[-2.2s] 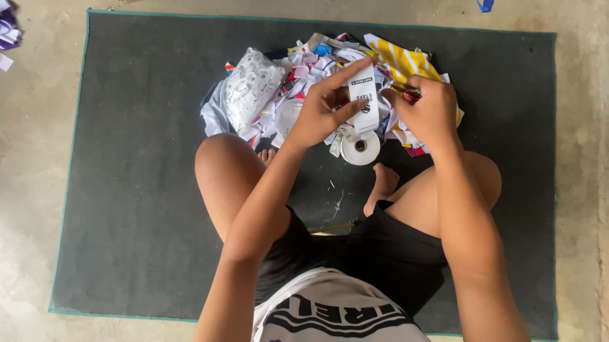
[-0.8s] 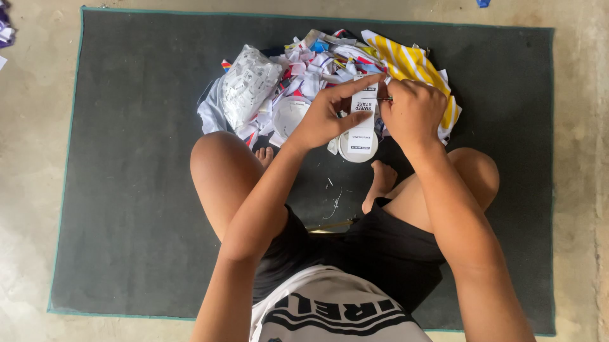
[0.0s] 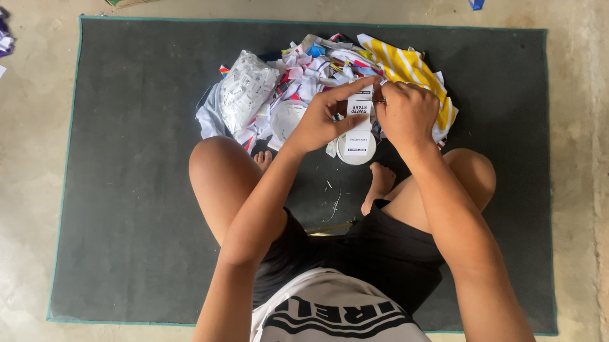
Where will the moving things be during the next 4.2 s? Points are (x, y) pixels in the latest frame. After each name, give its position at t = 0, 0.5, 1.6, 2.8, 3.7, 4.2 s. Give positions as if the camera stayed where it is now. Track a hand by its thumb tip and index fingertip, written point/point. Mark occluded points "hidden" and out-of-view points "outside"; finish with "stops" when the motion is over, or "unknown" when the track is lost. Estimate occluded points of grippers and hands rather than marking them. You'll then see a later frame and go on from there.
thread snips with red and green handles: (383, 102) (382, 102) (380, 101) (399, 87) (421, 82) (422, 83)
white printed label ribbon: (359, 116) (359, 116) (359, 114) (360, 82) (380, 91) (380, 98)
left hand: (366, 116)/(373, 75) (367, 118)/(373, 74) (367, 118)/(373, 74) (363, 114)/(373, 71) (315, 119)/(318, 100) (308, 145)/(298, 122)
right hand: (387, 98)/(390, 104) (388, 98)/(390, 105) (389, 99)/(387, 103) (380, 82)/(390, 93) (396, 71)/(387, 70) (395, 79)/(388, 79)

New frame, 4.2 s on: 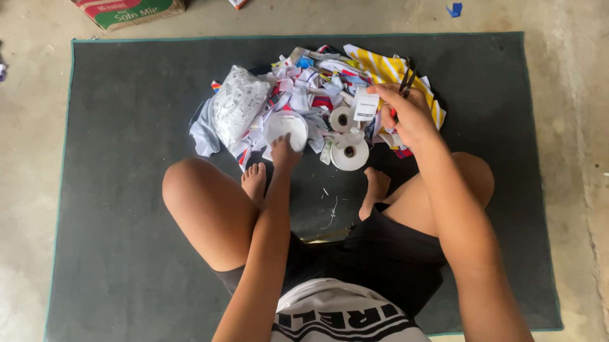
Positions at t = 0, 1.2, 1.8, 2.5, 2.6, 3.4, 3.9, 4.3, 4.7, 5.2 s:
thread snips with red and green handles: (404, 87) (379, 119) (379, 98) (376, 127) (372, 128) (368, 129) stops
white printed label ribbon: (365, 105) (328, 118) (328, 121) (345, 142) stops
left hand: (301, 154)/(289, 132) (329, 121)/(330, 90) (331, 121)/(332, 89) (353, 145)/(357, 103) (353, 145)/(357, 104) (353, 142)/(356, 104) (352, 142)/(355, 102) (352, 142)/(355, 103) stops
right hand: (379, 85)/(372, 86) (355, 136)/(344, 125) (364, 109)/(369, 108) (377, 121)/(381, 129) (375, 121)/(379, 131) (375, 124)/(373, 128) stops

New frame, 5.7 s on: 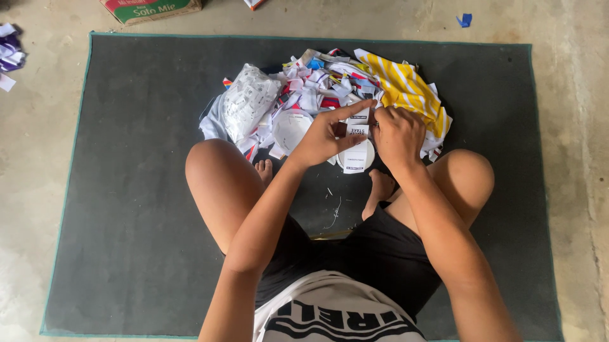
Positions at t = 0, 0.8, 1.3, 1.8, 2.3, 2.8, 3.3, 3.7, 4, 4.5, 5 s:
thread snips with red and green handles: (375, 124) (373, 126) (373, 126) (373, 125) (372, 123) (398, 109) (423, 102) (416, 105) (398, 116) (392, 126) (376, 119)
white printed label ribbon: (356, 136) (357, 135) (357, 136) (357, 136) (356, 133) (360, 119) (380, 111) (374, 116) (373, 129) (373, 134) (333, 98)
cut white printed label: hidden hidden hidden hidden hidden (356, 153) (317, 148) hidden hidden hidden hidden
left hand: (364, 137)/(372, 99) (364, 138)/(372, 101) (365, 137)/(372, 101) (363, 136)/(372, 101) (364, 137)/(371, 99) (364, 139)/(372, 103) (320, 133)/(322, 113) (305, 130)/(303, 119) (342, 112)/(341, 93) (373, 150)/(380, 122) (356, 104)/(347, 111)
right hand: (382, 120)/(383, 127) (381, 120)/(381, 127) (380, 120)/(379, 126) (380, 121)/(381, 125) (372, 125)/(381, 125) (390, 102)/(375, 91) (398, 95)/(392, 88) (392, 102)/(388, 96) (378, 124)/(379, 109) (379, 145)/(376, 123) (357, 126)/(360, 97)

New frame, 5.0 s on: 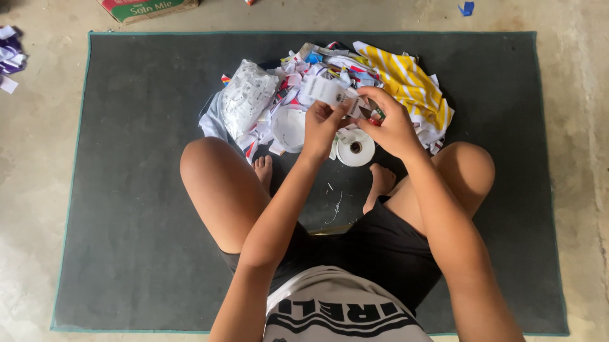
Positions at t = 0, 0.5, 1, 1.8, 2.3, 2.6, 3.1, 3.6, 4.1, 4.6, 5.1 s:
thread snips with red and green handles: (373, 114) (370, 106) (387, 95) (366, 105) (366, 106) (360, 128) (389, 107) (404, 97) (373, 113) (381, 89) (396, 79)
white printed label ribbon: (328, 93) (320, 96) (327, 98) (324, 93) (324, 95) (347, 158) (358, 144) (349, 84) (343, 100) (327, 91) (338, 113)
left hand: (352, 99)/(343, 106) (328, 94)/(335, 103) (347, 105)/(340, 86) (345, 115)/(339, 86) (340, 114)/(305, 69) (337, 152)/(332, 108) (363, 144)/(357, 152) (364, 110)/(347, 115) (336, 87)/(337, 95) (331, 99)/(319, 71) (338, 109)/(331, 71)
right hand: (354, 121)/(356, 91) (356, 106)/(355, 86) (364, 104)/(356, 84) (348, 109)/(349, 90) (352, 111)/(345, 105) (356, 133)/(355, 136) (367, 113)/(359, 105) (378, 97)/(370, 99) (351, 117)/(356, 120) (363, 102)/(372, 91) (388, 81)/(393, 69)

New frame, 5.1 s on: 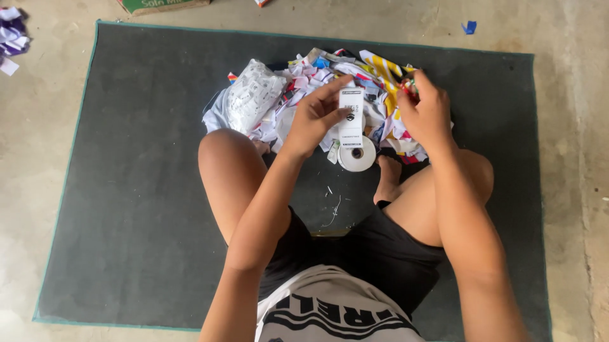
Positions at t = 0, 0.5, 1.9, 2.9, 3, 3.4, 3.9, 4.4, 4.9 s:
thread snips with red and green handles: (407, 87) (389, 107) (379, 116) stops
white printed label ribbon: (351, 116) (353, 121) (359, 129) stops
left hand: (351, 112)/(348, 75) (357, 119)/(355, 84) (366, 129)/(369, 92) stops
right hand: (399, 88)/(405, 77) (377, 106)/(399, 117) (380, 109)/(389, 122) (383, 111)/(388, 119) stops

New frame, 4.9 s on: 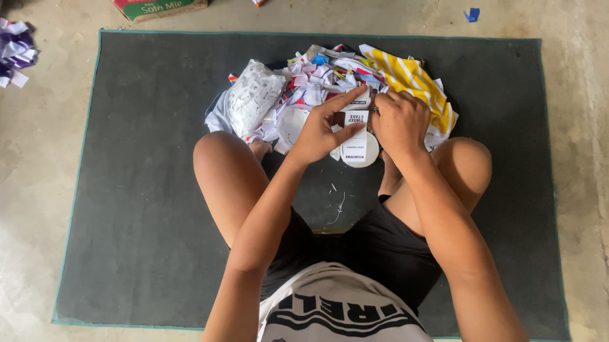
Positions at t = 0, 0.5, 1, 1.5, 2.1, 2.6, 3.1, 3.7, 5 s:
thread snips with red and green handles: (374, 110) (373, 110) (405, 92) (426, 91) (434, 89) (418, 97) (400, 111) (414, 84) (389, 102)
white printed label ribbon: (356, 124) (355, 124) (347, 91) (389, 95) (394, 102) (383, 107) (349, 102) (349, 105) (359, 111)
cut white printed label: hidden hidden (348, 131) (347, 138) (307, 124) hidden hidden hidden hidden
left hand: (363, 126)/(364, 87) (362, 127)/(365, 87) (356, 118)/(352, 75) (355, 130)/(361, 105) (311, 126)/(310, 118) (359, 98)/(358, 74) (351, 87)/(353, 66) (355, 107)/(357, 71) (365, 114)/(370, 87)
right hand: (381, 105)/(383, 113) (380, 107)/(381, 113) (376, 91)/(383, 98) (405, 78)/(389, 70) (412, 78)/(401, 74) (396, 92)/(384, 86) (378, 127)/(369, 98) (402, 90)/(413, 88) (393, 101)/(405, 113)

